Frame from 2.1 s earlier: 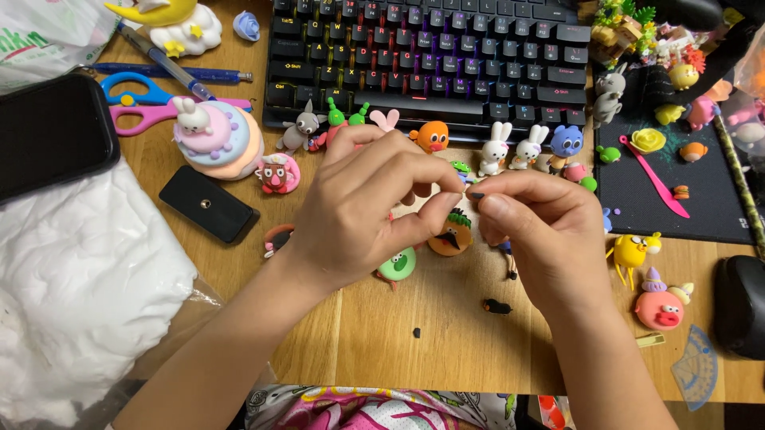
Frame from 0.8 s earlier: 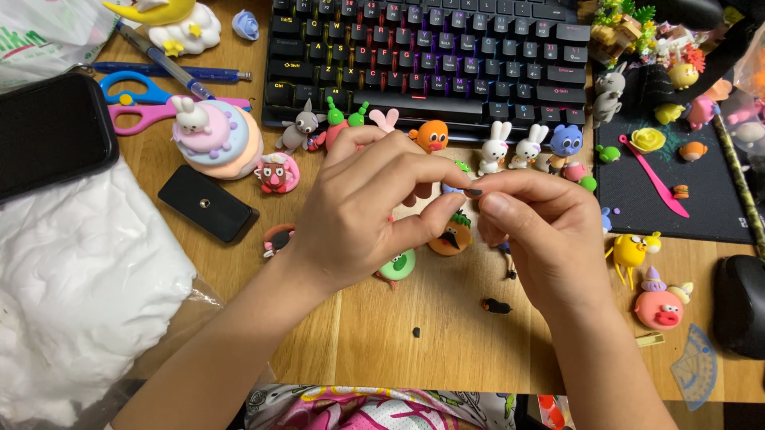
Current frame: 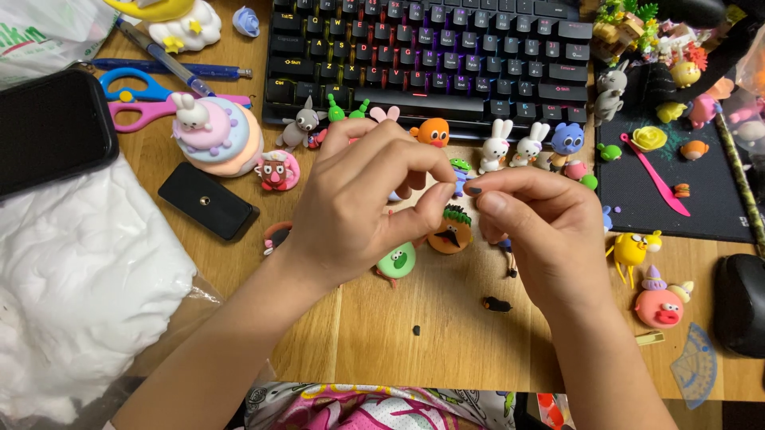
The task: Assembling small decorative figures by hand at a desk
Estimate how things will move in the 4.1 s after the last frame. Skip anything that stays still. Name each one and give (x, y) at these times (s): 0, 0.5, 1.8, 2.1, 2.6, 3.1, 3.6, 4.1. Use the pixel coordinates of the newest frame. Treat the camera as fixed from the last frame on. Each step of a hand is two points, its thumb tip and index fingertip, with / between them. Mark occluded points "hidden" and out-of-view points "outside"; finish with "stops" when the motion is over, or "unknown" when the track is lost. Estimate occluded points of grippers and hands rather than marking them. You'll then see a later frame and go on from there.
left hand: (449, 175)/(444, 175) (451, 178)/(456, 179) (413, 145)/(414, 165) (415, 143)/(423, 146) (434, 154)/(436, 149) (435, 155)/(452, 147) (435, 155)/(435, 175) (446, 159)/(449, 161)
right hand: (486, 197)/(475, 188) (489, 196)/(480, 188) (531, 152)/(526, 174) (546, 146)/(513, 168) (521, 158)/(518, 161) (516, 163)/(506, 160) (541, 153)/(520, 172) (539, 154)/(534, 171)

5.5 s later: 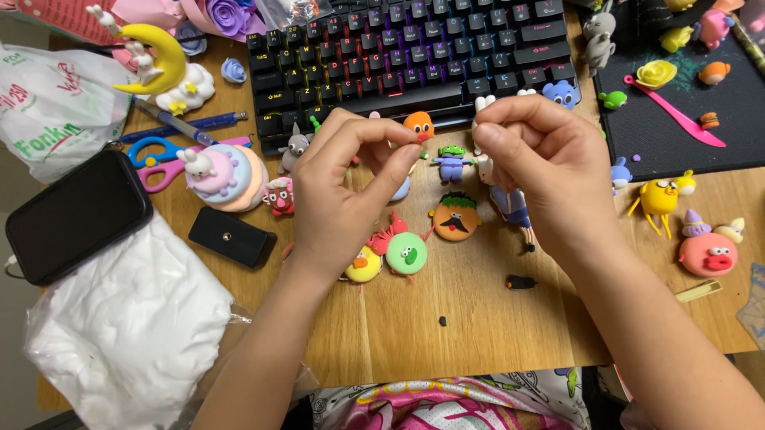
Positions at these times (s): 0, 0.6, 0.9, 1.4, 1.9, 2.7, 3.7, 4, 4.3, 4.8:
tiny black clay piece: hidden hidden hidden (463, 158) (465, 151) hidden (465, 143) stops
left hand: (414, 145)/(412, 140) (416, 155)/(418, 153) (422, 160)/(419, 163) (423, 164)/(419, 163) (424, 162)/(418, 156) (423, 168)/(421, 166) (410, 159)/(429, 145) (402, 153)/(416, 141) (410, 155)/(417, 145) (412, 155)/(418, 153)
right hand: (481, 130)/(482, 124) (478, 137)/(470, 142) (472, 146)/(462, 151) (470, 157)/(457, 150) (475, 156)/(458, 149) (473, 156)/(467, 157) (488, 143)/(458, 140) (486, 142)/(457, 143) (485, 146)/(455, 142) (480, 152)/(456, 141)

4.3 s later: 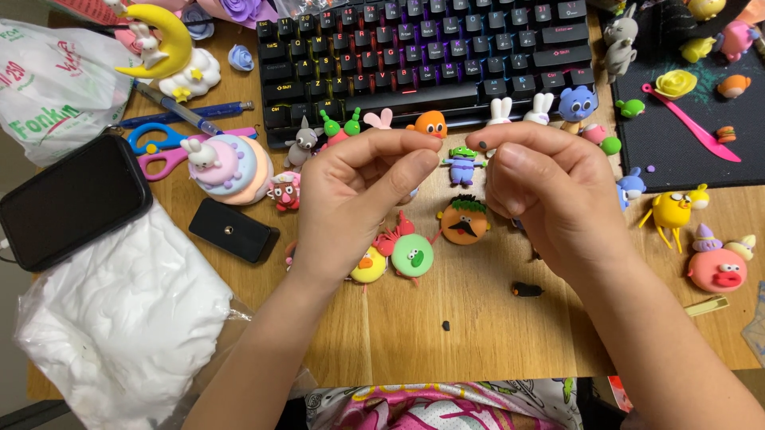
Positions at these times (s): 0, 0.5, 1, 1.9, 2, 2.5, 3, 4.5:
left hand: (429, 157)/(435, 146) (430, 157)/(436, 155) (427, 156)/(443, 146) (426, 159)/(439, 149) (427, 156)/(442, 143) (420, 149)/(449, 138) (432, 162)/(451, 142) (431, 164)/(435, 154)
right hand: (506, 151)/(473, 145) (500, 157)/(475, 143) (495, 161)/(475, 141) (500, 158)/(475, 140) (499, 159)/(476, 139) (520, 143)/(481, 135) stops

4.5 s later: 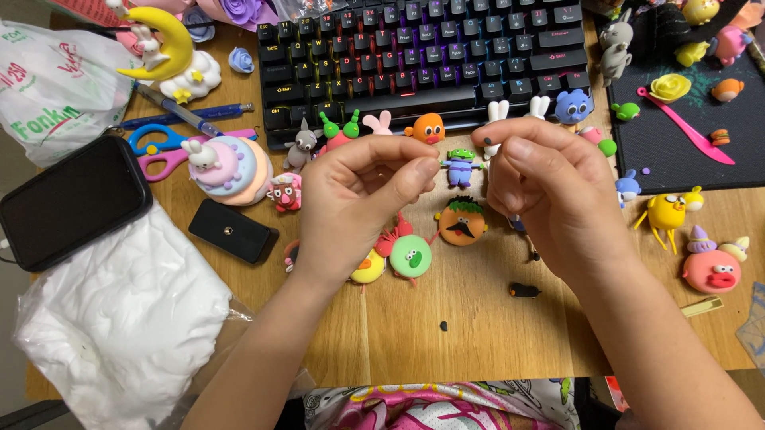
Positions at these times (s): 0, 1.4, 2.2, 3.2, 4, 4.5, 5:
left hand: (429, 165)/(433, 155) (422, 157)/(435, 159) (431, 167)/(449, 164) (433, 177)/(439, 179) (441, 183)/(444, 178) (440, 182)/(446, 177) (442, 188)/(446, 176)
right hand: (514, 144)/(478, 139) (568, 120)/(540, 101) (515, 313)/(536, 261) (514, 310)/(532, 270) stops

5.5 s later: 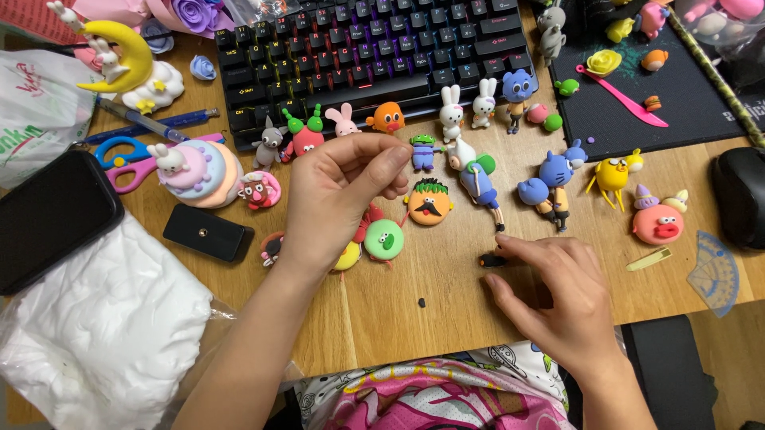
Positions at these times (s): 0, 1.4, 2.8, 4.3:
small black clay penguin: (493, 260) (493, 260) (495, 259) (441, 180)
tiny black clay piece: hidden hidden (430, 160) (425, 132)
left hand: (401, 153)/(407, 155) (409, 163)/(426, 157) (424, 174)/(435, 158) (426, 176)/(433, 132)
right hand: (491, 277)/(504, 241) (492, 276)/(499, 237) (495, 271)/(502, 233) (427, 270)/(506, 206)

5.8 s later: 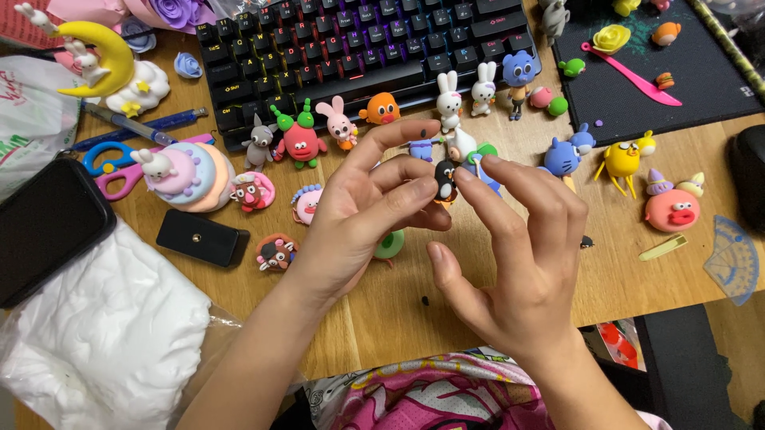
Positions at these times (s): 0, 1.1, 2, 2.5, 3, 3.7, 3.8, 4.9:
small black clay penguin: (446, 180) (448, 187) (460, 202) (457, 199) (454, 194) (466, 206) (468, 207) (487, 196)
tiny black clay piece: (423, 133) (432, 141) (445, 152) (437, 149) (436, 149) (446, 155) (447, 156) hidden
left hand: (431, 187)/(434, 129) (438, 192)/(444, 137) (446, 204)/(455, 150) (445, 209)/(450, 146) (439, 196)/(448, 144) (454, 211)/(455, 154) (457, 213)/(459, 155) (470, 214)/(481, 183)
right hand: (436, 239)/(465, 178) (482, 222)/(481, 183) (495, 230)/(498, 203) (470, 249)/(475, 204) (464, 254)/(481, 204) (467, 230)/(468, 193) (469, 227)/(469, 195) (485, 216)/(493, 187)

